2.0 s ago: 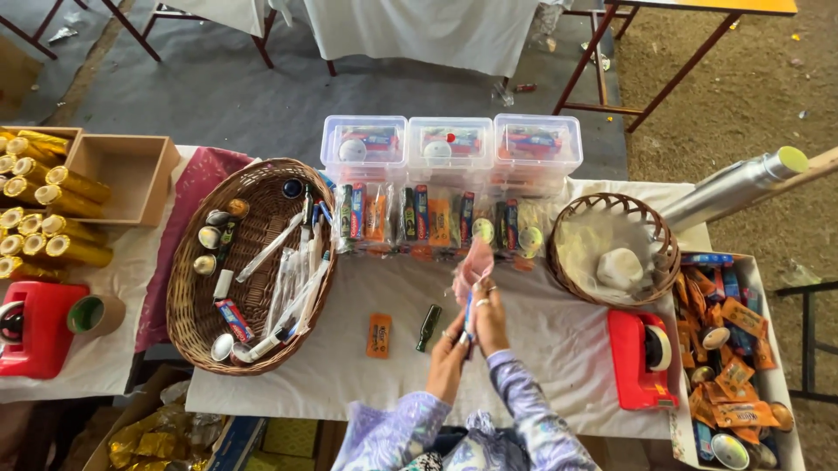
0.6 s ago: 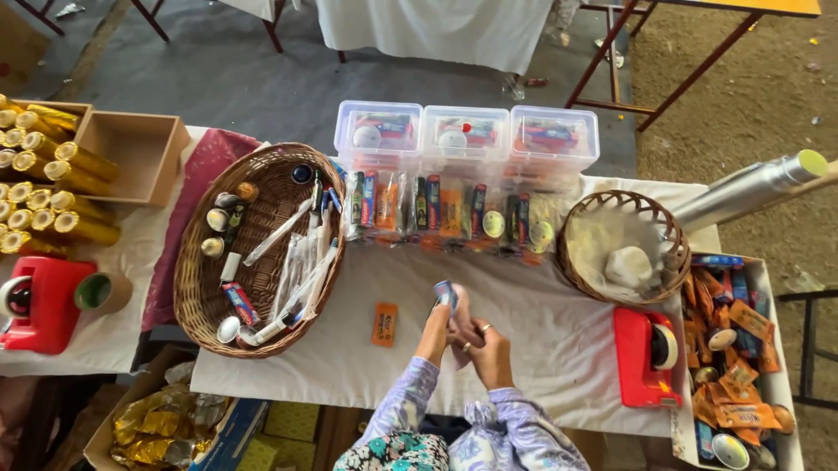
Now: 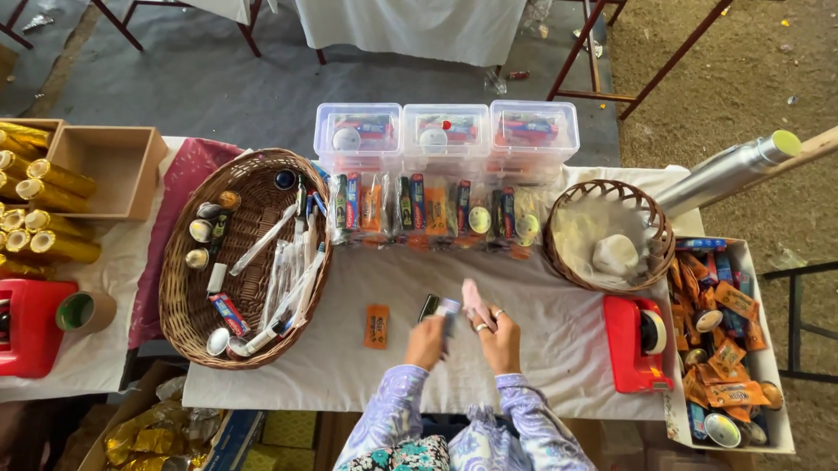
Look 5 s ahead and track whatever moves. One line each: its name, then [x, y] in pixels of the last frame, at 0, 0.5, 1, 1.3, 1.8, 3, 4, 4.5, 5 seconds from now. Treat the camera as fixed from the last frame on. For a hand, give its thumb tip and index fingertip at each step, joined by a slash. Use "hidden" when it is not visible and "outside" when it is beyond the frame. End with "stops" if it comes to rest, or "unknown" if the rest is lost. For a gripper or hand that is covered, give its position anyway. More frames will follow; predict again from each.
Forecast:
pink cloth: [474, 301] [497, 322] [479, 261] [486, 252] [486, 270] [474, 289] [470, 333] [550, 333] [579, 343]
blue and red toothpaste box: [446, 317] [416, 304] stops
small dark green bottle: [427, 310] [432, 303] [467, 330] [467, 330] [487, 306] [468, 293] [434, 295] [440, 307] [440, 307]
left hand: [439, 313]/[448, 326] [433, 328]/[435, 299] [452, 302]/[466, 281] [447, 305]/[460, 289] [483, 324]/[477, 330] [456, 311]/[456, 314] [441, 318]/[421, 306] [448, 349]/[430, 336] [572, 248]/[564, 238]
right hand: [475, 313]/[481, 312] [508, 315]/[505, 299] [470, 296]/[477, 265] [474, 284]/[490, 254] [504, 269]/[484, 259] [491, 303]/[478, 292] [485, 333]/[479, 336] [559, 314]/[567, 304] [590, 270]/[598, 245]

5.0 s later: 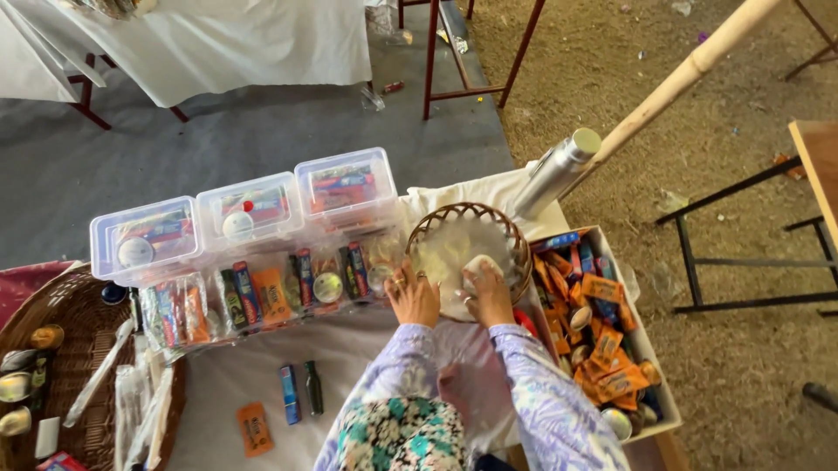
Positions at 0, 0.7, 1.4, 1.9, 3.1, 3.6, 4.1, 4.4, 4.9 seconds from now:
small dark green bottle: [314, 389] [314, 389] [314, 389] [314, 389] [314, 389] [314, 389] [326, 373] [357, 378] [365, 389]
clear plastic pouch: hidden [442, 279] [452, 298] [451, 298] [396, 215] [340, 378] [252, 454] [260, 437] [329, 412]
left hand: [433, 284]/[424, 275] [444, 291]/[434, 291] [448, 290]/[440, 292] [446, 283]/[434, 286] [366, 239]/[370, 242] [282, 425]/[308, 401] [257, 463]/[273, 450] [264, 452]/[275, 443] [328, 427]/[334, 424]
right hand: [464, 296]/[465, 269] [458, 304]/[464, 268] [467, 297]/[468, 262] [462, 293]/[465, 263] [463, 301]/[464, 270] [366, 377]/[366, 352] [316, 383]/[329, 357] [359, 372]/[357, 354] [374, 395]/[373, 373]

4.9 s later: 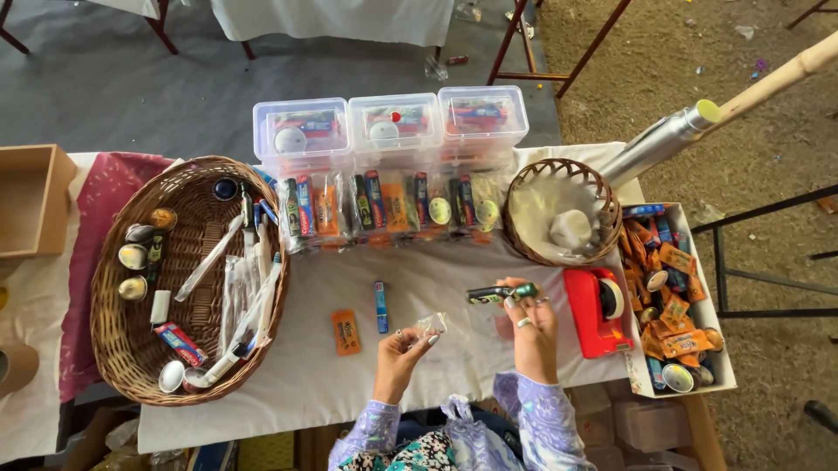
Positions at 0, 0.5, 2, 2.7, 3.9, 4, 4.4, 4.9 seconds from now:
blue and red toothpaste box: [381, 307] [381, 307] [381, 307] [381, 307] [384, 303] [385, 302] [445, 271] [517, 262]
small dark green bottle: [501, 293] [511, 334] [422, 341] [430, 348] [358, 379] [352, 371] [377, 347] [443, 324]
clear plastic pouch: [429, 326] [457, 330] [434, 342] [420, 357] [352, 360] [346, 355] [376, 333] [462, 314]
left hand: [430, 338]/[432, 338] [444, 336]/[453, 326] [440, 349]/[439, 337] [448, 368]/[397, 309] [368, 365]/[373, 358] [360, 363]/[354, 341] [381, 333]/[384, 316] [455, 318]/[461, 302]
right hand: [509, 300]/[507, 282] [492, 322]/[480, 304] [430, 333]/[434, 319] [459, 320]/[451, 305] [381, 296]/[397, 276] [377, 312]/[394, 279] [454, 286]/[466, 239] [523, 270]/[557, 250]

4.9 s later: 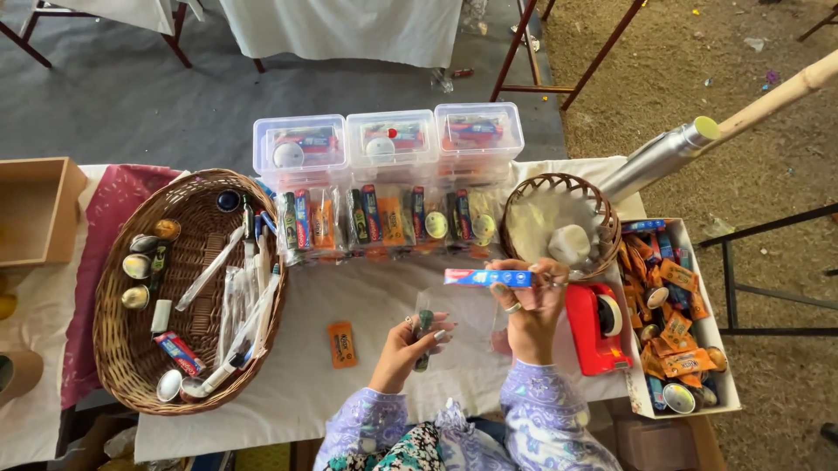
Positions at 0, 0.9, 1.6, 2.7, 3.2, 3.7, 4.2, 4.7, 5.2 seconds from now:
blue and red toothpaste box: [488, 277] [364, 339] [390, 329] [438, 313] [413, 321] [414, 321] [434, 270] [428, 213] [425, 198]
small dark green bottle: [423, 338] [342, 347] [370, 334] [421, 313] [401, 321] [403, 319] [419, 273] [416, 212] [413, 200]
orange sachet: [342, 344] [342, 344] hidden [464, 322] [436, 323] [435, 321] [451, 278] [443, 224] hidden
clear plastic pouch: [443, 327] [353, 331] [400, 320] [449, 316] [428, 323] [426, 321] [441, 270] [436, 215] [430, 204]
left hand: [435, 332]/[442, 315] [368, 329]/[370, 314] [393, 322]/[394, 306] [418, 307]/[424, 294] [389, 319]/[387, 308] [401, 325]/[393, 304] [420, 256]/[412, 249] [417, 193]/[401, 195] [407, 230]/[396, 205]
right hand: [496, 285]/[530, 265] [418, 246]/[400, 237] [454, 311]/[456, 308] [479, 303]/[482, 277] [447, 314]/[456, 301] [441, 322]/[440, 309] [470, 253]/[466, 250] [457, 204]/[461, 193] [423, 229]/[426, 198]

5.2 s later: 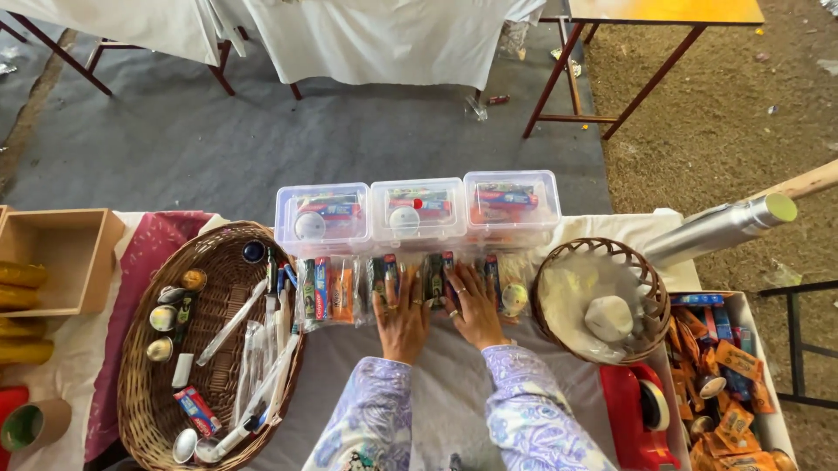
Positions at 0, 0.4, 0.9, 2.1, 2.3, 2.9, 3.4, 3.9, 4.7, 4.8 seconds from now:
orange sachet: hidden hidden hidden [741, 443] [723, 425] [643, 431] [643, 439] [672, 438] [652, 435] [656, 449]
small dark green bottle: hidden hidden hidden hidden hidden hidden hidden [737, 423] [701, 425] [709, 432]
blue and red toothpaste box: hidden hidden hidden hidden hidden hidden hidden hidden [753, 414] [714, 443]
left hand: [426, 301]/[415, 274] [414, 299]/[395, 270] [417, 307]/[389, 276] [498, 435]/[494, 407] [569, 446]/[567, 419] [638, 423]/[638, 418] [642, 413]/[642, 404] [677, 418]/[671, 396] [662, 417]/[662, 403] [665, 419]/[664, 405]
right hand: [445, 300]/[449, 267] [441, 301]/[443, 266] [441, 302]/[448, 267] [696, 446]/[709, 437] [709, 430]/[735, 422] [727, 408]/[724, 407] [704, 399]/[717, 406] [702, 426]/[694, 409] [715, 437]/[719, 429] [688, 454]/[681, 444]

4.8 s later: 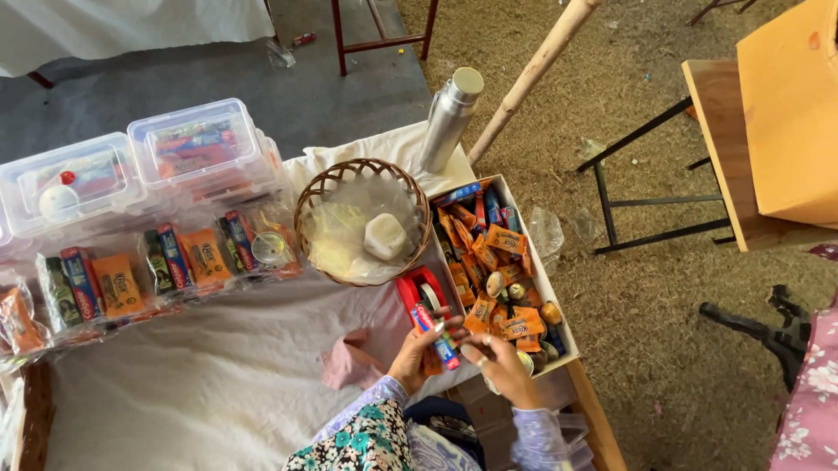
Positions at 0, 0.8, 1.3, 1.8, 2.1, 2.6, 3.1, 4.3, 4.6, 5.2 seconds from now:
pink cloth: [350, 362] [362, 358] [174, 400] [146, 394] [157, 405] [172, 371] [240, 362] [211, 381] [208, 376] [189, 351]
orange sachet: [428, 356] [287, 364] [191, 370] [172, 368] [158, 367] [176, 352] [179, 371] [191, 367] [248, 391] hidden
small dark green bottle: [439, 327] [202, 367] [163, 396] stops
blue and red toothpaste box: [435, 336] [203, 397] stops
left hand: [438, 326]/[445, 313] [221, 363]/[195, 363] [160, 380]/[203, 350] [144, 380]/[202, 343] [123, 374]/[181, 333] [172, 370]/[204, 336] [178, 369]/[183, 345] [172, 376]/[213, 349] [242, 364]/[230, 347] [192, 384]/[228, 346]
right hand: [466, 348]/[468, 341] [373, 371]/[362, 351] [175, 429]/[158, 409] [156, 398]/[125, 381] [171, 428]/[164, 387] [188, 420]/[161, 396] [266, 364]/[260, 359] [241, 407]/[213, 403] [214, 375]/[205, 355] [194, 380]/[170, 351]

